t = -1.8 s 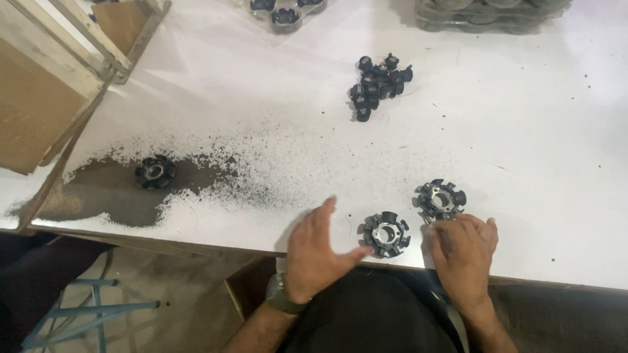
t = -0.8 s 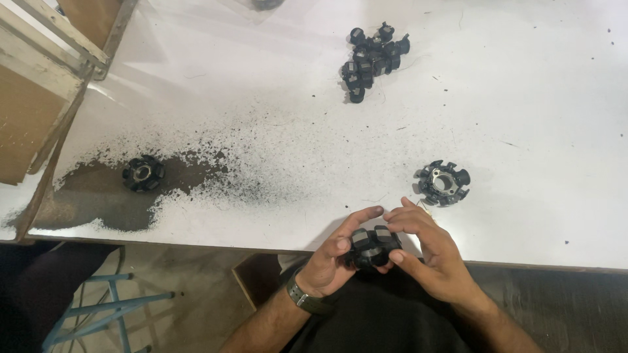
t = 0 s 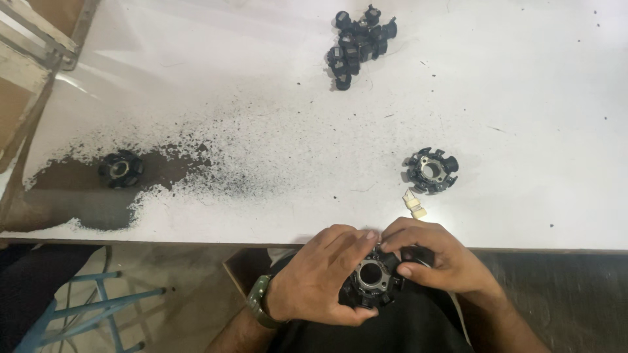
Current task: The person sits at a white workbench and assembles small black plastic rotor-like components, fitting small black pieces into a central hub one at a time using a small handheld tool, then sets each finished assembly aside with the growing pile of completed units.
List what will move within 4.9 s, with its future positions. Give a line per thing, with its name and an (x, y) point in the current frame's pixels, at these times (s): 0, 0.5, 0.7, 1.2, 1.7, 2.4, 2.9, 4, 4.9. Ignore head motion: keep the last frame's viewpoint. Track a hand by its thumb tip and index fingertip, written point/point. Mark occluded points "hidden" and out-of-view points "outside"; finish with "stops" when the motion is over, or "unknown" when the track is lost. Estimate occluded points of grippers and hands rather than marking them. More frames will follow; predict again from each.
black stator ring with metal hub: (371, 276) (374, 277) (374, 276) (378, 276) (379, 281) (379, 279) (383, 276) (373, 239) (100, 226)
left hand: (370, 314)/(371, 233) (375, 321)/(371, 228) (376, 319)/(372, 227) (380, 312)/(377, 239) (383, 321)/(378, 245) (388, 329)/(359, 223) (403, 325)/(358, 218) (367, 280)/(350, 206) (140, 209)/(60, 217)
right hand: (401, 270)/(385, 251) (401, 271)/(394, 260) (401, 269)/(395, 259) (408, 276)/(395, 259) (405, 275)/(400, 267) (406, 264)/(390, 254) (405, 255)/(398, 251) (393, 213)/(388, 210) unknown

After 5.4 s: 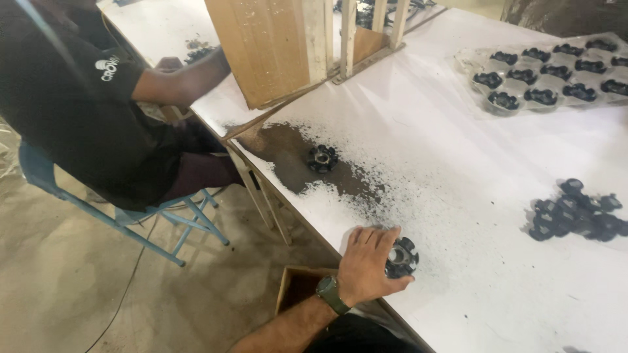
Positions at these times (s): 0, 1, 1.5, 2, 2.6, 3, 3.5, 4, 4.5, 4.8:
black stator ring with metal hub: (398, 258) outside stops
black stator ring with metal hub: (322, 158) (322, 158) (322, 158) (322, 158) (453, 271) (481, 315) outside outside outside outside
left hand: (406, 280)/(394, 226) outside outside (355, 212)/(344, 191) (439, 304)/(441, 236) outside/(512, 306) outside/(488, 343) outside outside outside
right hand: (504, 337)/(518, 330) outside outside outside outside outside outside outside outside outside

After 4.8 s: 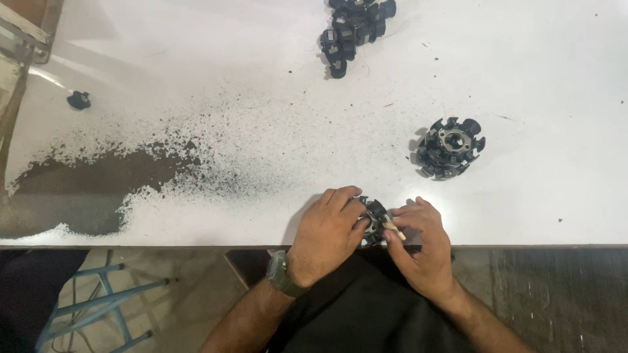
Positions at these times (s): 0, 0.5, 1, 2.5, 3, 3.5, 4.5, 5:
black stator ring with metal hub: (367, 221) (365, 222) (367, 222) (365, 224) (366, 226) (368, 228) (367, 226) (424, 172)
small blade with cream taped handle: (391, 227) (389, 232) (389, 230) (392, 218) (392, 218) (386, 232) (483, 209) (535, 197)
left hand: (364, 225)/(361, 209) (366, 224)/(363, 213) (370, 223)/(364, 216) (354, 218)/(352, 211) (359, 225)/(362, 213) (358, 217)/(355, 206) (351, 221)/(346, 212) (435, 206)/(435, 141)
right hand: (387, 232)/(396, 220) (383, 231)/(387, 222) (382, 227)/(384, 218) (384, 218)/(389, 207) (383, 218)/(387, 208) (378, 232)/(383, 225) (378, 228)/(374, 217) (533, 203)/(552, 196)

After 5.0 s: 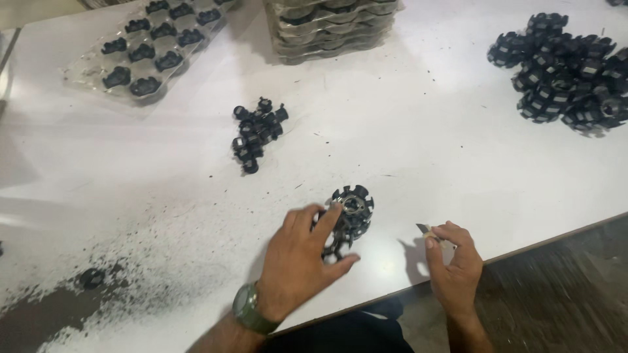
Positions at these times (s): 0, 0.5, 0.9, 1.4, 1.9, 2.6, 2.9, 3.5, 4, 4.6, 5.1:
black stator ring with metal hub: (352, 204) (424, 171) (508, 68) hidden hidden hidden hidden hidden hidden hidden hidden
black stator ring with metal hub: (349, 221) (419, 183) (500, 88) hidden hidden hidden hidden hidden hidden hidden hidden
black stator ring with metal hub: (331, 238) (418, 176) (504, 78) hidden hidden hidden hidden hidden hidden hidden hidden
small blade with cream taped handle: (428, 233) (485, 237) (485, 235) hidden hidden (379, 223) (385, 230) (359, 251) (338, 260) (308, 278) (319, 275)
small black bobbin: hidden hidden hidden hidden hidden hidden hidden hidden (274, 259) (274, 314) (304, 297)
bunch of small black bobbins: (247, 151) (247, 151) (247, 151) (247, 151) (247, 151) (247, 151) (252, 139) (273, 234) (266, 236) stops
left hand: (351, 264)/(334, 209) (437, 200)/(435, 154) (488, 194)/(477, 157) (323, 325)/(329, 284) (109, 241)/(85, 220) (232, 175)/(200, 145) (278, 150)/(265, 128) (292, 265)/(284, 235) (284, 268)/(260, 256) (285, 317)/(277, 302) (298, 313)/(293, 305)
right hand: (429, 238)/(438, 229) (486, 240)/(497, 235) (485, 239)/(496, 236) unknown

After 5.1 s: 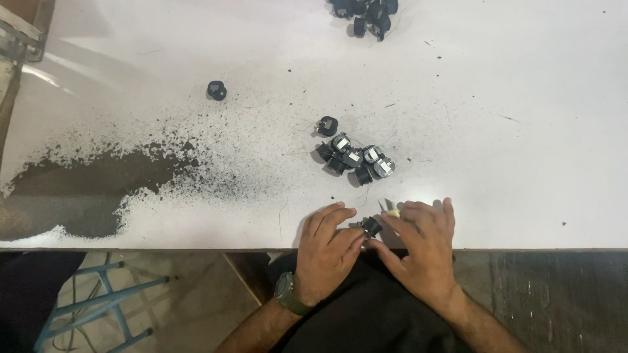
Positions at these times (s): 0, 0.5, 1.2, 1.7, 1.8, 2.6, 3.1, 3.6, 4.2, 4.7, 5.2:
small blade with cream taped handle: (391, 209) (385, 248) (383, 254) (383, 254) (379, 258) (400, 212) (401, 234) (391, 216) (383, 217) (379, 219) (389, 231)
small black bobbin: (370, 227) (371, 228) (368, 229) (368, 228) (366, 226) (365, 222) (383, 253) (375, 234) (369, 233) stops
left hand: (362, 240)/(359, 231) (362, 240)/(360, 232) (362, 247)/(362, 239) (360, 241)/(358, 235) (360, 240)/(357, 235) (359, 241)/(351, 210) (360, 254)/(365, 222) (341, 242)/(345, 224) (354, 242)/(353, 235) (357, 236)/(356, 228) (354, 237)/(349, 233)
right hand: (382, 244)/(389, 224) (381, 249)/(386, 242) (377, 250)/(380, 243) (377, 253)/(380, 250) (376, 256)/(380, 254) (391, 236)/(388, 221) (383, 261)/(388, 240) (378, 246)/(383, 224) (370, 246)/(377, 227) (369, 248)/(375, 229) (381, 244)/(384, 234)

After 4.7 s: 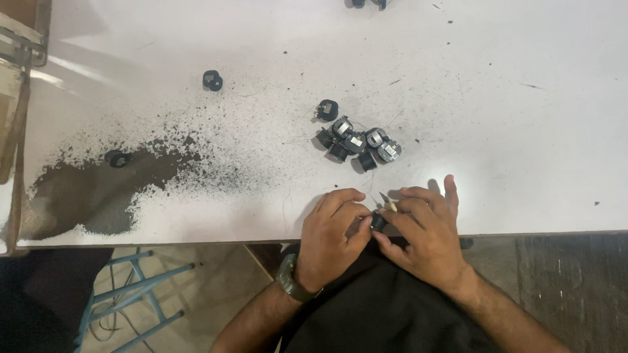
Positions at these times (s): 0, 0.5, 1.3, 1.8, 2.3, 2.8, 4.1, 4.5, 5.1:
small blade with cream taped handle: (389, 204) (399, 217) (392, 227) (455, 190) (416, 199) (388, 194) (387, 231) (388, 234) (383, 223)
small black bobbin: (377, 221) (377, 216) (382, 217) (431, 162) (479, 128) stops
small black bobbin: (367, 161) (367, 161) (367, 161) (367, 161) (348, 203) (373, 213) (372, 210) stops
left hand: (365, 223)/(363, 215) (362, 225)/(356, 221) (370, 230)/(362, 225) (378, 186)/(352, 169) (348, 214)/(350, 192) (359, 229)/(364, 218) (370, 227)/(368, 222) (365, 222)/(363, 217) (363, 222)/(363, 213)
right hand: (379, 234)/(384, 215) (391, 231)/(393, 221) (392, 234)/(394, 228) (444, 194)/(453, 184) (421, 216)/(412, 205) (379, 228)/(384, 204) (385, 232)/(386, 226) (386, 235)/(388, 231) (383, 227)/(381, 224)

